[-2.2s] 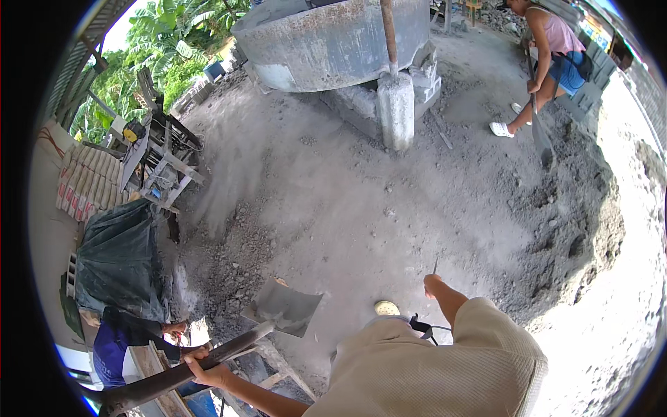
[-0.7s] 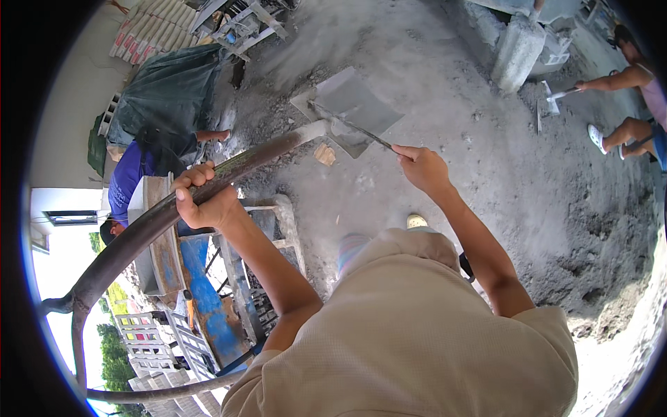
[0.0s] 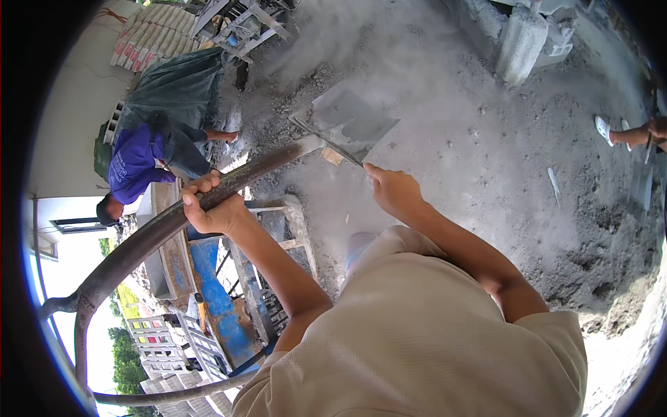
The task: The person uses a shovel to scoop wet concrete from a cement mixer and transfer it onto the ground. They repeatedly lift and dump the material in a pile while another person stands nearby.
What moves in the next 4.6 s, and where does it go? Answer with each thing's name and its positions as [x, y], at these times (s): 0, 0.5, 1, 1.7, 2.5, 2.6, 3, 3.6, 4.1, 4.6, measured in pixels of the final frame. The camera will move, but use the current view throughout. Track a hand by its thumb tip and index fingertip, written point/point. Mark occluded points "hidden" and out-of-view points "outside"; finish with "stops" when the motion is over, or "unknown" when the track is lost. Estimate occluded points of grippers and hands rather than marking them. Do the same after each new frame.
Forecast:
metal shovel with dark D-handle: [261, 167] [250, 172] [246, 174] [255, 182] [268, 164] [268, 158] [253, 176] [243, 188] [253, 179] [261, 177]
thin flat metal bar: [331, 144] [328, 146] [336, 146] [333, 160] [505, 130] [402, 156] [478, 113] [391, 157] [407, 189] [405, 200]
left hand: [189, 197]/[195, 191] [200, 184]/[207, 180] [193, 187]/[203, 184] [197, 199]/[205, 191] [181, 190]/[192, 180] [181, 178]/[195, 169] [181, 177]/[194, 175] [172, 207]/[185, 197] [176, 227]/[188, 203] [178, 225]/[191, 193]
right hand: [377, 176]/[371, 165] [380, 179]/[373, 166] [378, 180]/[370, 167] [378, 187]/[372, 174] [456, 143]/[451, 150] [399, 182]/[399, 187] [429, 139]/[424, 145] [435, 193]/[436, 189] [455, 222]/[450, 212] [452, 223]/[441, 212]

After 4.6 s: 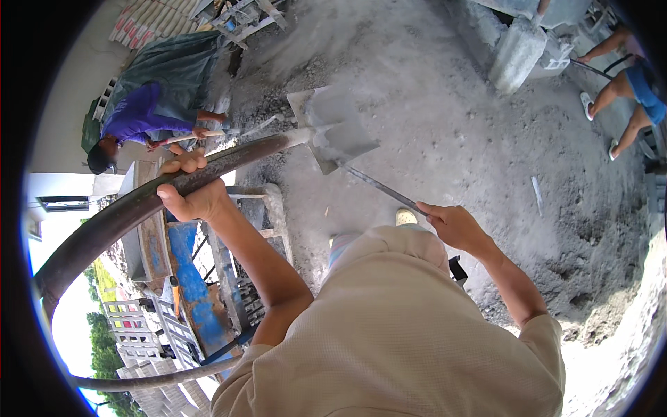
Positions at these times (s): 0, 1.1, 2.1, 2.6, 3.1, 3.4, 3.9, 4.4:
metal shovel with dark D-handle: [245, 154] [228, 193] [231, 299] [243, 312] [224, 326] [272, 351] [316, 405] outside
thin flat metal bar: [388, 190] [395, 170] [160, 229] [136, 261] hidden hidden hidden hidden
left hand: [159, 198]/[174, 166] [195, 184]/[196, 188] [238, 286]/[239, 290] [241, 301]/[242, 304] [260, 294]/[257, 296] [299, 309]/[290, 311] [342, 367]/[332, 367] outside
right hand: [434, 216]/[423, 205] [424, 203]/[421, 199] [200, 237]/[206, 245] [134, 260]/[135, 262] [153, 321]/[173, 333] [235, 395]/[238, 378] outside outside

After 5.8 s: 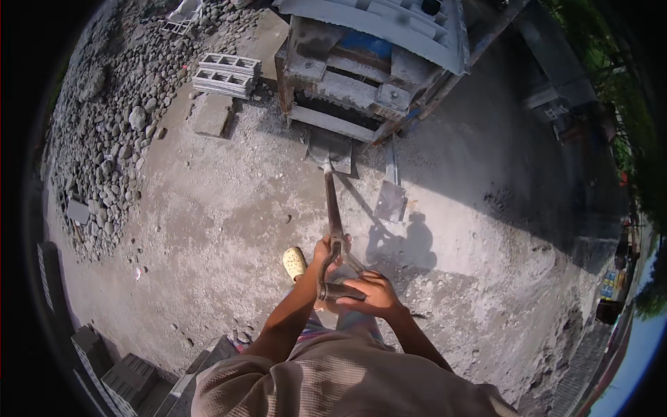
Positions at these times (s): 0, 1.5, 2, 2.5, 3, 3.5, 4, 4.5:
metal shovel with dark D-handle: [332, 206] [350, 196] [350, 177] [352, 196] [346, 191] [333, 189] [326, 187] [322, 242]
left hand: [340, 231]/[347, 232] [346, 228]/[342, 230] [332, 205]/[336, 224] [329, 228]/[326, 236] [331, 215]/[328, 225] [338, 220]/[334, 222] [325, 191]/[322, 191] [327, 257]/[324, 257]
right hand: [347, 298]/[352, 279] [358, 275]/[354, 275] [360, 272]/[345, 268] [371, 271]/[358, 270] [359, 277]/[347, 277] [361, 279]/[351, 279] [337, 295]/[325, 289] [345, 362]/[334, 362]

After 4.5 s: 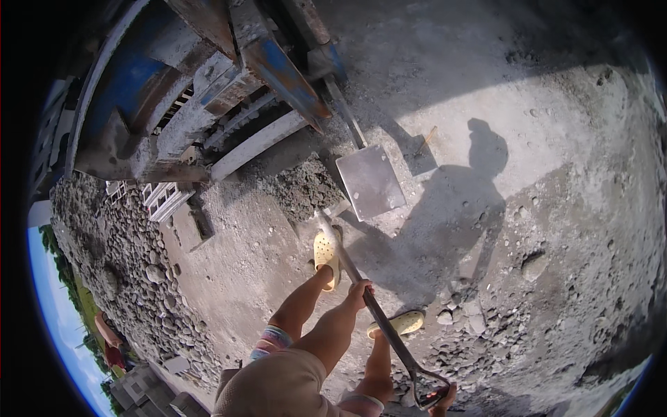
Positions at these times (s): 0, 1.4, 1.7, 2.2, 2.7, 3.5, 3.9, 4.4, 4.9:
metal shovel with dark D-handle: [350, 269] outside outside [528, 244] [411, 355] [238, 272] [251, 272] [266, 230] [273, 198]
left hand: [369, 281]/[365, 283] outside outside [527, 259]/[521, 260] [431, 349]/[428, 350] [279, 277]/[284, 288] [293, 297]/[290, 301] [305, 262]/[302, 267] [303, 242]/[302, 248]
right hand: [456, 385]/[442, 391] [570, 214]/[556, 222] unknown

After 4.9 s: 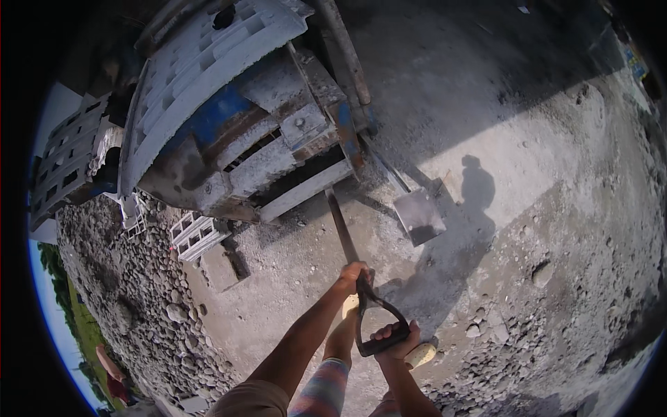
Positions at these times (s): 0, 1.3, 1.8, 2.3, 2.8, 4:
metal shovel with dark D-handle: [344, 231] [345, 264] [338, 229] [347, 264] [344, 252] [354, 232]
left hand: [364, 269]/[363, 274] [373, 317]/[372, 321] [363, 259]/[363, 263] [359, 282]/[358, 287] [353, 262]/[350, 266] [353, 250]/[354, 258]
right hand: [413, 326]/[395, 332] [414, 369]/[400, 371] [406, 307]/[390, 310] [424, 382]/[405, 382] [397, 364]/[383, 365] [420, 300]/[407, 305]

